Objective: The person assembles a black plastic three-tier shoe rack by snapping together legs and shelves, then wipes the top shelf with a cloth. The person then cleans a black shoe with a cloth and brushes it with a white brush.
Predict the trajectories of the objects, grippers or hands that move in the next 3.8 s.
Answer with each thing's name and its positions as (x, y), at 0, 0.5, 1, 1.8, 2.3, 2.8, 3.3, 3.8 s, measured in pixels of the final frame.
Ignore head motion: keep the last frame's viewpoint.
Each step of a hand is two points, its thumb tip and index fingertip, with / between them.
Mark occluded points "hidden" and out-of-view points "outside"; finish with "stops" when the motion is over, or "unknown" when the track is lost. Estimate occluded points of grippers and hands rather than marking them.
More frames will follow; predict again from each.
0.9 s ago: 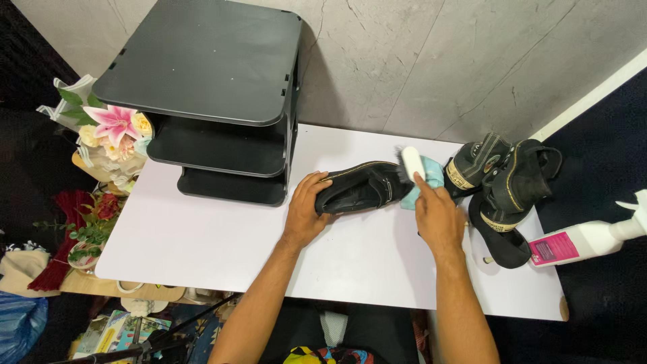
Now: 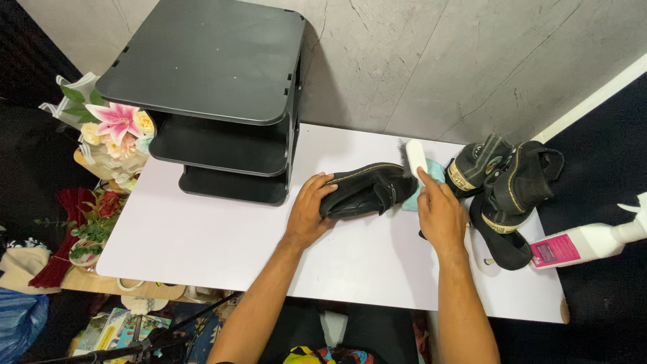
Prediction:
black loafer shoe: (368, 191) (366, 189) (365, 189) (365, 188) (363, 189) (363, 184) (359, 183) (352, 172)
white shoe brush: (421, 171) (378, 189) (397, 164) (401, 173) (374, 183) (355, 199) (372, 192) (378, 189)
left hand: (337, 216)/(335, 185) (338, 208)/(319, 172) (343, 213)/(326, 173) (343, 214)/(330, 175) (345, 213)/(314, 171) (341, 213)/(314, 172) (343, 204)/(317, 171) (325, 185)/(312, 166)
right hand: (423, 191)/(419, 169) (392, 207)/(380, 186) (406, 188)/(397, 160) (412, 190)/(402, 170) (386, 200)/(374, 182) (371, 212)/(357, 195) (381, 215)/(373, 192) (387, 218)/(376, 189)

